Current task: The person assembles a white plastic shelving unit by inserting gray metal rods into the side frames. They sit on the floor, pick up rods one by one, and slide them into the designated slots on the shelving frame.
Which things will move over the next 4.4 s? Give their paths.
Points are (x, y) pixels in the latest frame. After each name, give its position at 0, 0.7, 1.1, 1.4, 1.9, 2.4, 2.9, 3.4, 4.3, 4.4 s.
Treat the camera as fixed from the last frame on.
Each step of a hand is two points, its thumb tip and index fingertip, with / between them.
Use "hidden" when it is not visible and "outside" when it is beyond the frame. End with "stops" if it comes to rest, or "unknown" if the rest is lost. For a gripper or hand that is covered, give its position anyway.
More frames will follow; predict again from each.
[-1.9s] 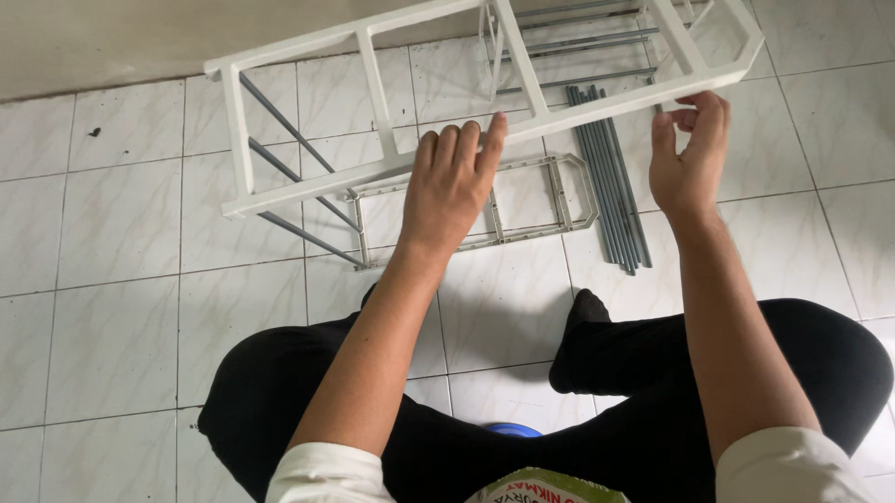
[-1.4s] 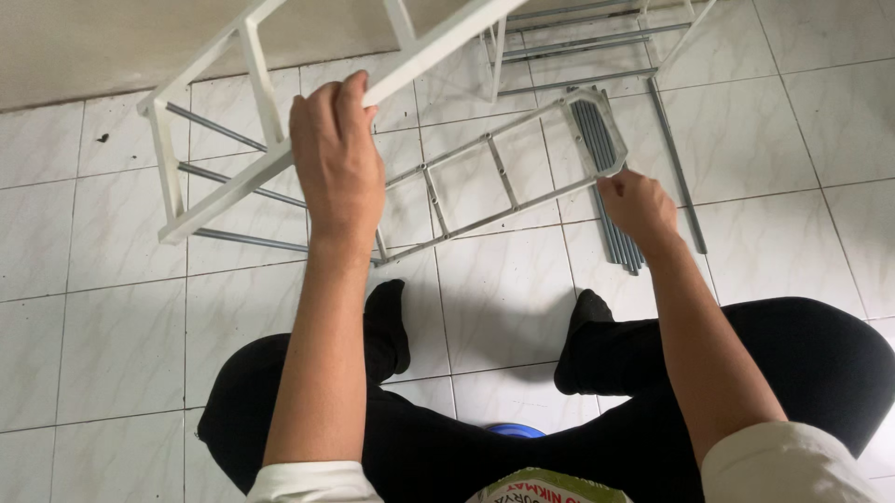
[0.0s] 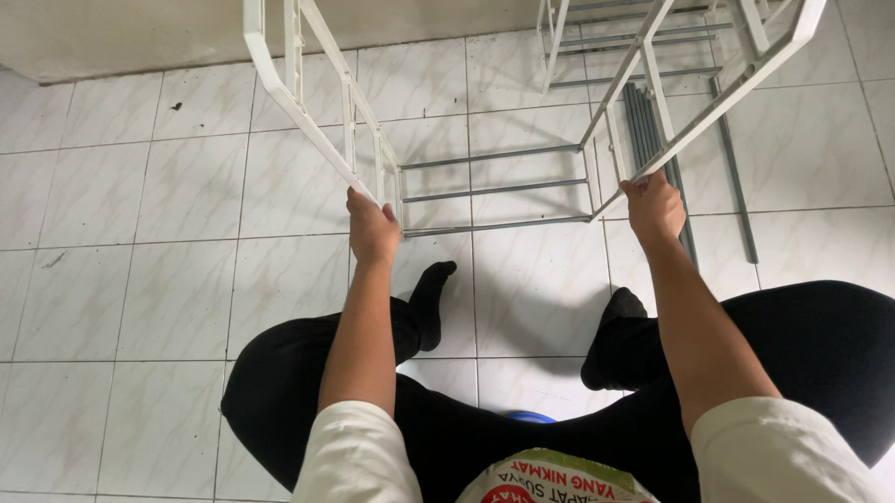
white plastic shelving frame with gray crossbars: (496, 154) (484, 140) stops
gray metal rod: (734, 170) (734, 170) (734, 170) (734, 170) (734, 170) (726, 147) (690, 146) (728, 147) (693, 195) (692, 206)
left hand: (388, 209)/(354, 194) (576, 230)/(559, 218) (618, 247)/(603, 229) (624, 241)/(619, 225) (634, 226)/(629, 216) (641, 216)/(638, 212) (637, 225)/(635, 220) (642, 233)/(640, 226) (703, 212)/(689, 193) (692, 221)/(686, 200)
right hand: (623, 186)/(642, 190) (647, 241)/(665, 234) (704, 271)/(718, 271) (715, 256)/(725, 261) (695, 235)/(723, 217) (710, 242)/(717, 236) (692, 257)/(688, 248) (690, 255)/(692, 238) (691, 218)/(685, 199) (685, 219)/(677, 204)

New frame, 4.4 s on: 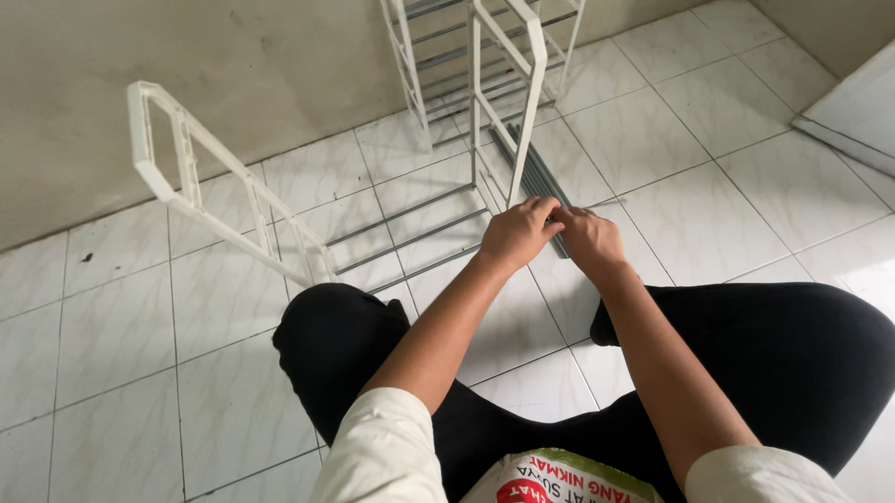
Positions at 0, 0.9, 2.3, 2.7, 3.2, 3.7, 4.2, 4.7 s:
white plastic shelving frame with gray crossbars: (392, 203) (392, 203) (402, 234) (403, 236) stops
gray metal rod: (559, 214) (481, 282) (439, 251) (428, 243) (422, 238) (424, 244) (419, 241) (426, 247)
left hand: (561, 225)/(552, 211) (333, 296)/(318, 298) (317, 294)/(291, 270) (318, 297)/(304, 278) (312, 287)/(302, 274) stops
right hand: (565, 226)/(556, 216) (420, 274)/(431, 270) (357, 279)/(364, 269) (354, 276)/(357, 265) (348, 271)/(350, 260) (353, 265)/(344, 260) (339, 271)/(343, 263) (338, 273)/(355, 278)

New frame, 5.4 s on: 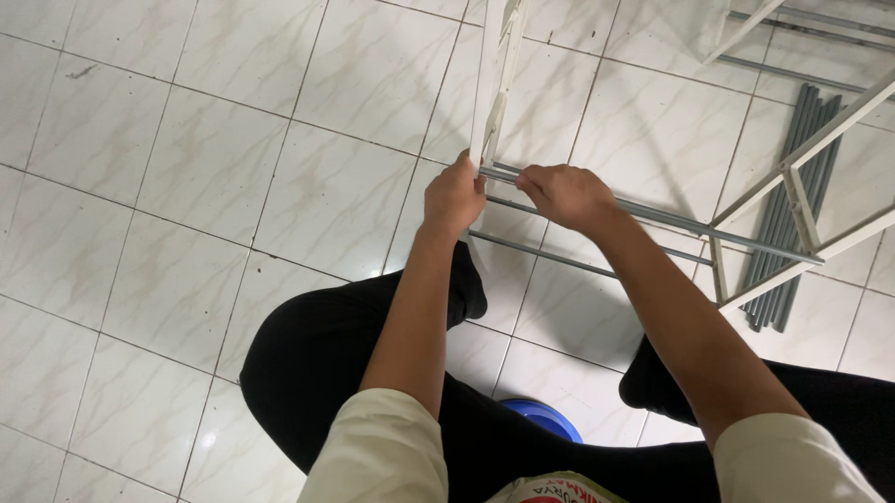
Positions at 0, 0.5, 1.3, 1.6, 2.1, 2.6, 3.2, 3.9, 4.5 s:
gray metal rod: (653, 215) (651, 213) (653, 213) (644, 217) (652, 213) (654, 215) (651, 216) (648, 216) (610, 197)
left hand: (480, 178)/(475, 162) (474, 182)/(475, 164) (474, 177)/(477, 160) (473, 176)/(473, 159) (478, 180)/(476, 160) (480, 184)/(476, 157) (477, 185)/(475, 161) (477, 185)/(475, 160) (454, 179)/(440, 171)
right hand: (520, 181)/(527, 182) (517, 179)/(520, 195) (507, 172)/(515, 192) (505, 183)/(518, 175) (507, 181)/(524, 180) (503, 175)/(514, 191) (502, 183)/(523, 196) (496, 184)/(509, 188) (835, 187)/outside

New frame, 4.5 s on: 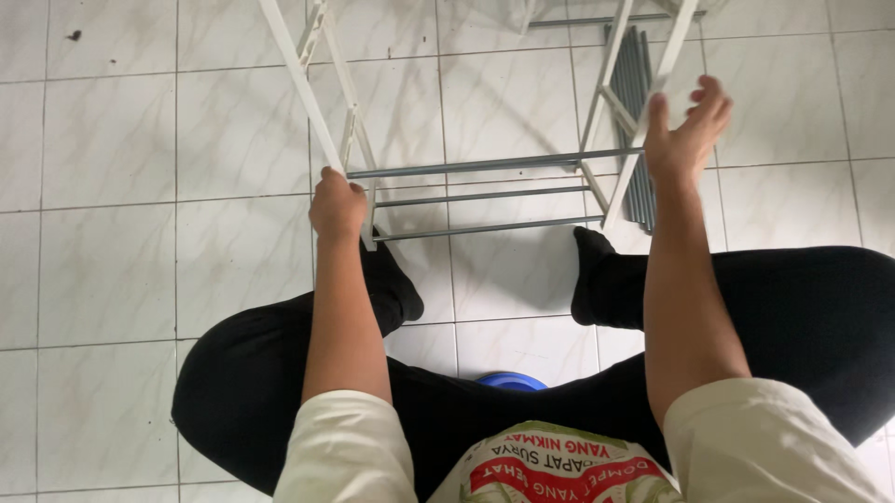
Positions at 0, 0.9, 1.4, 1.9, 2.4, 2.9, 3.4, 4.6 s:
white plastic shelving frame with gray crossbars: (482, 154) (484, 143) (478, 142) (475, 140) (469, 145) (468, 147) (473, 145) (468, 119)
gray metal rod: (496, 163) (481, 166) (477, 156) (471, 160) (469, 167) (467, 169) (476, 164) (468, 177)
left hand: (352, 184)/(338, 181) (588, 164)/(561, 152) (580, 154)/(553, 152) (573, 152)/(550, 148) (573, 155)/(549, 151) (574, 156)/(548, 157) (579, 155)/(551, 155) (629, 208)/(614, 198)
right hand: (661, 102)/(703, 77) (640, 115)/(645, 128) (642, 116)/(643, 138) (631, 117)/(633, 123) (589, 134)/(601, 152) (599, 137)/(600, 145) (600, 134)/(604, 144) (668, 201)/(675, 195)

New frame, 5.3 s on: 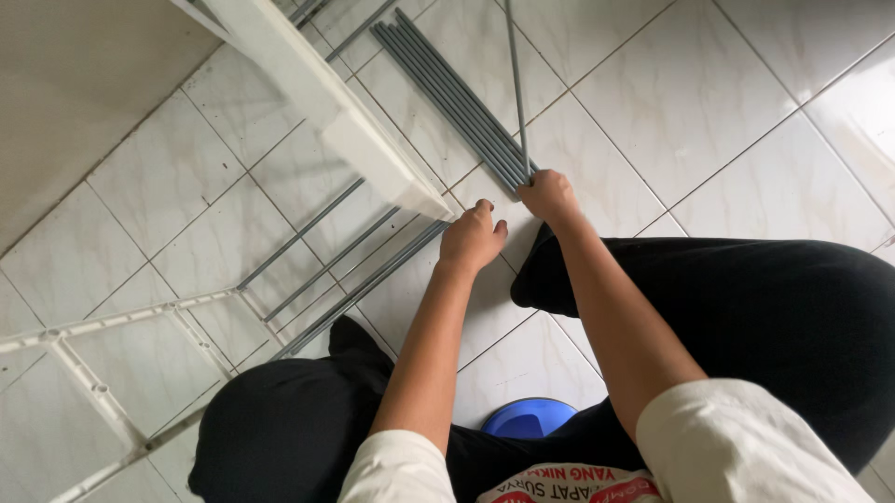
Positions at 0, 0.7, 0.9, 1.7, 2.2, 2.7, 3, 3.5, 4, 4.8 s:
white plastic shelving frame with gray crossbars: (294, 245) (294, 245) (294, 245) (294, 245) (326, 284) (326, 294) (333, 300) (339, 303) stops
gray metal rod: (517, 84) (475, 251) (386, 275) (345, 262) (346, 293) (269, 251) (340, 274) (341, 288) (343, 290) (341, 296)
left hand: (504, 225)/(488, 210) (409, 269)/(395, 267) (296, 305)/(295, 304) (247, 353)/(236, 348) (226, 354)/(199, 356) (210, 370)/(200, 366) (206, 376)/(198, 366) (214, 369)/(207, 361) (208, 361)/(213, 359) (206, 359)/(213, 359)
right hand: (524, 191)/(532, 195) (468, 241)/(489, 219) (426, 315)/(433, 293) (328, 284)/(353, 277) (328, 310)/(355, 304) (207, 293)/(243, 287) (282, 309)/(315, 300) (290, 322)/(318, 311) (301, 323)/(316, 311) (289, 330)/(294, 322)

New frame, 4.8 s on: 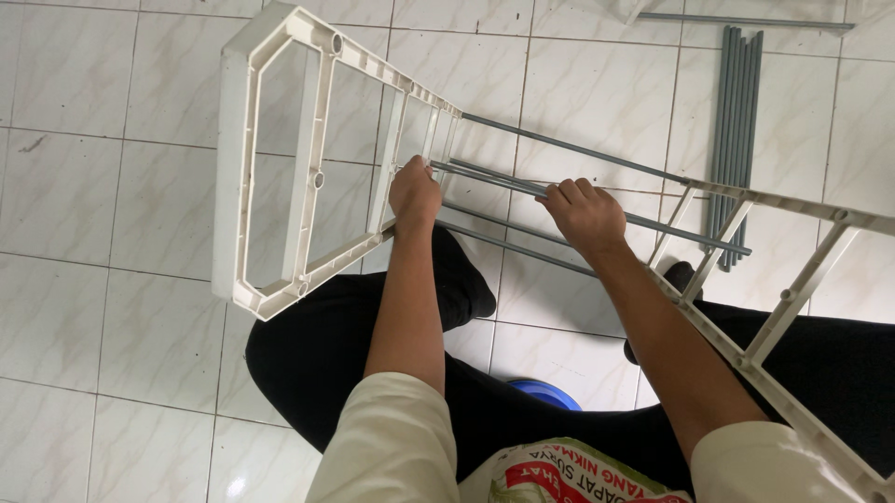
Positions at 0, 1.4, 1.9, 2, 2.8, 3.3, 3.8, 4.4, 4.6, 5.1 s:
white plastic shelving frame with gray crossbars: (545, 217) (552, 196) (550, 181) (551, 178) (540, 196) (539, 195) (547, 195) (542, 205) (553, 212) (558, 200)
gray metal rod: (590, 207) (600, 186) (600, 173) (602, 174) (589, 181) (591, 180) (596, 181) (586, 193) (571, 188) (571, 188)
left hand: (426, 168)/(424, 172) (419, 171)/(414, 173) (419, 169)/(415, 171) (419, 169)/(416, 169) (426, 178)/(417, 172) (427, 173)/(420, 171) (428, 176)/(422, 169) (434, 181)/(424, 170) (432, 177)/(420, 164) (441, 183)/(415, 163)
right hand: (539, 200)/(555, 197) (508, 168)/(530, 191) (499, 160)/(527, 181) (498, 160)/(526, 176) (482, 178)/(512, 177) (486, 183)/(509, 170) (483, 171)/(506, 173) (499, 168)/(512, 151) (626, 134)/(643, 122) (724, 198)/(721, 204)

